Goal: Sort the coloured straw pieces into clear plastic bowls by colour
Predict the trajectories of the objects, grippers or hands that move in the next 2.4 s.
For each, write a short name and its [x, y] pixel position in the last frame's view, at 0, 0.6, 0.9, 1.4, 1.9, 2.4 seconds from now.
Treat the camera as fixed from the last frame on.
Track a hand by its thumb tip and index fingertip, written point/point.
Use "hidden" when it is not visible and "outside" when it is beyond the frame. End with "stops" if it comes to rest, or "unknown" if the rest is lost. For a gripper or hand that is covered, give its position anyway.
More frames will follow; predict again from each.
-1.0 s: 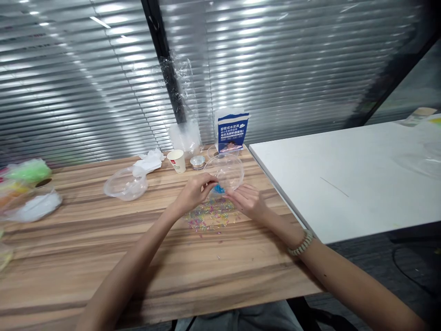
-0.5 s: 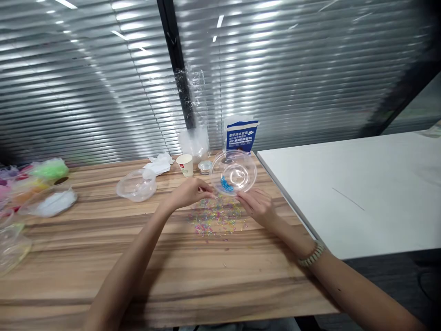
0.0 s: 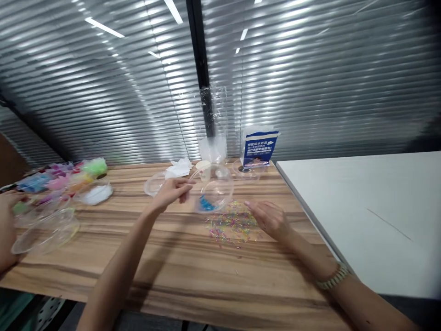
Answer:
clear plastic bowl with blue straw pieces: [212, 190] [126, 227] [107, 216] [98, 215] stops
left hand: [195, 187]/[197, 186] [115, 220]/[111, 229] [96, 217]/[91, 224] [86, 226]/[85, 225] [83, 220]/[81, 221] [147, 210]/[146, 203]

